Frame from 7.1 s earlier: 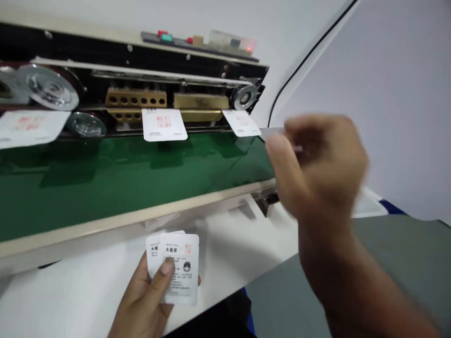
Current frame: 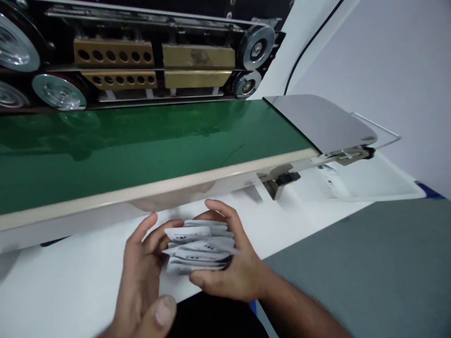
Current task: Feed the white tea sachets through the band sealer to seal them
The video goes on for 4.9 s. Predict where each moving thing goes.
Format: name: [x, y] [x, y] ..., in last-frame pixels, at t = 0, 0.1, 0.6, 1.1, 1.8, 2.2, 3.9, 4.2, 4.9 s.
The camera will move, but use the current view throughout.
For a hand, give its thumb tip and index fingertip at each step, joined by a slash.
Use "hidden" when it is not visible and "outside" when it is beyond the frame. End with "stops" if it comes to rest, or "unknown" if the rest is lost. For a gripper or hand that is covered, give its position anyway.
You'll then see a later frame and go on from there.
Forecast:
stack of white tea sachets: [200, 247] [202, 264] [179, 266] [178, 262] [181, 259] [165, 250] hidden hidden hidden
single white tea sachet: hidden hidden hidden hidden hidden [209, 257] [325, 190] [302, 79] [250, 80]
left hand: [160, 293]/[153, 215] [151, 268]/[159, 218] [162, 263]/[193, 234] [169, 256]/[183, 222] [170, 256]/[180, 218] [177, 260]/[169, 218] unknown
right hand: [196, 284]/[209, 203] [200, 307]/[210, 206] [184, 276]/[208, 216] [206, 254]/[215, 224] [211, 266]/[211, 250] [228, 246]/[229, 246] [327, 181]/[297, 155] [303, 73]/[300, 70] [206, 290]/[231, 242]

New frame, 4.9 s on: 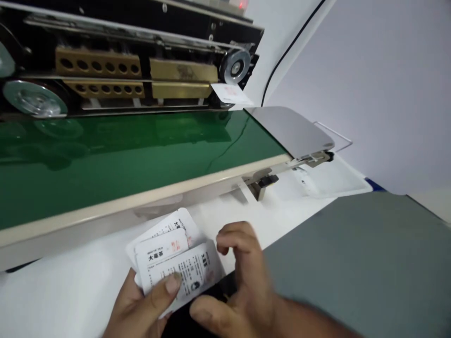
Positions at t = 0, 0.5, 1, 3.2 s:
stack of white tea sachets: hidden [163, 258] [162, 259] [174, 263]
single white tea sachet: hidden [214, 255] [215, 276] [238, 87]
right hand: [198, 292]/[219, 242] [222, 247]/[219, 229] [227, 253]/[230, 272] [228, 150]/[257, 117]

